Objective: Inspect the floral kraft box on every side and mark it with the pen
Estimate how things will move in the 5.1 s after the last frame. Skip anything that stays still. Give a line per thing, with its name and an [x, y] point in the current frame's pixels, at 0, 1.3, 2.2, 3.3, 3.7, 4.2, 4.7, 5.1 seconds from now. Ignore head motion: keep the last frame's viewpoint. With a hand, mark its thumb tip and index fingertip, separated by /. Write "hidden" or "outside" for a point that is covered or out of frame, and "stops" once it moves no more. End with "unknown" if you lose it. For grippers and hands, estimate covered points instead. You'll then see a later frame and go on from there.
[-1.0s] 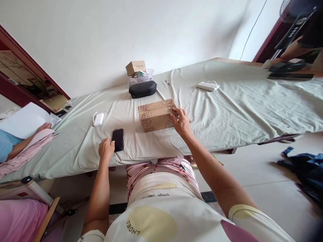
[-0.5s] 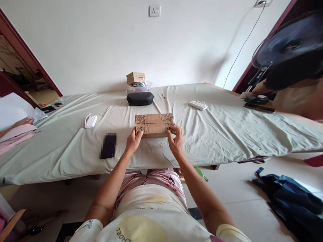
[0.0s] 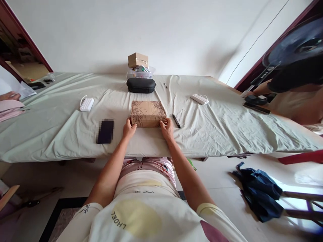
left hand: [135, 126]/[133, 120] [138, 124]/[135, 118] [147, 130]/[143, 119] [142, 127]/[138, 118] [142, 127]/[137, 119] [142, 127]/[139, 124] [142, 129]/[141, 130] [140, 124]/[130, 114]
right hand: [160, 121]/[163, 121] [163, 123]/[165, 120] [150, 131]/[148, 123] [159, 125]/[159, 122] [163, 123]/[163, 120] [153, 128]/[155, 121] [157, 126]/[155, 120] [162, 124]/[159, 120]

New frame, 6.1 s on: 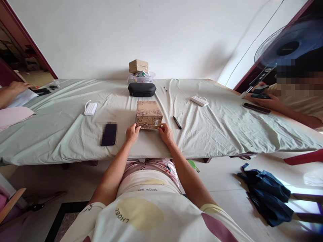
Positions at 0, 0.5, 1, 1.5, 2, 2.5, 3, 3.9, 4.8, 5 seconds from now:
floral kraft cardboard box: [149, 115] [150, 115] [149, 115] [147, 115] [148, 115] [148, 114] [154, 118] [158, 115] [156, 117] [151, 117]
left hand: [139, 126]/[138, 127] [139, 127]/[140, 129] [139, 127]/[139, 128] [139, 124]/[134, 124] [146, 131]/[145, 133] [145, 130]/[148, 121] [139, 124]/[133, 116] [146, 130]/[148, 122] [142, 126]/[142, 118] [139, 125]/[138, 117]
right hand: [158, 127]/[159, 125] [159, 128]/[162, 129] [160, 127]/[162, 129] [153, 132]/[155, 135] [164, 124]/[166, 123] [150, 131]/[147, 124] [168, 126]/[165, 120] [154, 130]/[150, 123] [157, 129]/[152, 121] [163, 127]/[163, 117]

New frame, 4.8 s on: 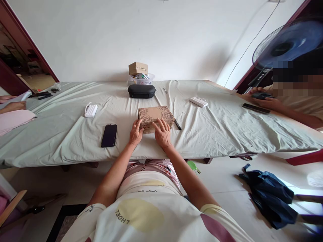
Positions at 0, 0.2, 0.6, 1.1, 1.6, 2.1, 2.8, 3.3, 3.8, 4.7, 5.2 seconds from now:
floral kraft cardboard box: [156, 118] [151, 118] [149, 118] [151, 118] [151, 119] [152, 118] [151, 118] [150, 118] [149, 116] [155, 115] [153, 112]
left hand: [142, 128]/[141, 119] [139, 126]/[137, 118] [137, 125]/[134, 118] [148, 131]/[133, 119] [144, 127]/[131, 117] [133, 126]/[133, 119] [145, 128]/[133, 119] [138, 126]/[131, 118] [134, 122]/[133, 114] [151, 117]/[151, 107] [150, 118]/[148, 102]
right hand: [157, 130]/[152, 122] [163, 128]/[163, 119] [162, 130]/[164, 123] [155, 127]/[167, 120] [162, 126]/[167, 118] [168, 126]/[167, 122] [161, 126]/[164, 124] [164, 126]/[168, 121] [167, 124]/[169, 121] [159, 120]/[171, 110] [149, 114]/[152, 108]

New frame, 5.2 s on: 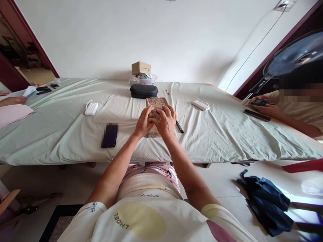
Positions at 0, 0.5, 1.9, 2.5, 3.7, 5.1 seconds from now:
black marker pen: [180, 127] [180, 127] [180, 127] [180, 127] [180, 127] [163, 126]
right hand: [152, 116]/[156, 110] [154, 116]/[155, 110] [153, 116]/[154, 110] [152, 117]/[154, 111] [178, 121]/[180, 118] [163, 132]/[161, 128]

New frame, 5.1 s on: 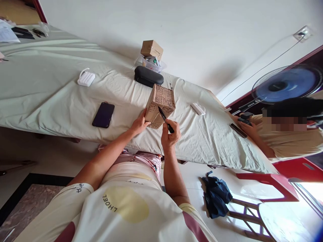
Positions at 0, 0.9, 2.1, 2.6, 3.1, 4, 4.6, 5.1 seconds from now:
black marker pen: [166, 119] [175, 116] [172, 120] stops
dark smartphone: [103, 115] [103, 115] [103, 115] [107, 113] [111, 115] [133, 114] [150, 123] [142, 120]
left hand: [149, 122]/[147, 108] [147, 118]/[143, 110] [106, 114]/[92, 114] [112, 121]/[98, 113] [106, 112]/[105, 112] [125, 118]/[124, 113] [142, 126]/[141, 120] [133, 122]/[133, 117]
right hand: [164, 124]/[163, 120] [170, 118]/[172, 115] [170, 121]/[171, 119] [172, 122]/[173, 118] [176, 122]/[176, 118] [159, 135]/[153, 129] [151, 145]/[148, 140] [151, 141]/[147, 135]

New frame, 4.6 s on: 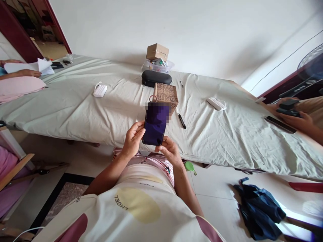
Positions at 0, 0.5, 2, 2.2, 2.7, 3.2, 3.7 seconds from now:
floral kraft cardboard box: [167, 101] [167, 101] [163, 104] [164, 105] [157, 108] [157, 110] [156, 111]
dark smartphone: [155, 124] [147, 122] [116, 121] stops
left hand: [147, 128]/[147, 123] [139, 125]/[139, 120] [152, 124]/[151, 121] [150, 122]/[151, 121] [145, 116]/[144, 109] [147, 118]/[146, 109] [147, 118]/[147, 109]
right hand: [158, 146]/[157, 142] [159, 142]/[155, 137] [169, 109]/[171, 101] [170, 109]/[173, 101] [167, 121]/[169, 120] [163, 122]/[174, 113] [165, 123]/[169, 113]

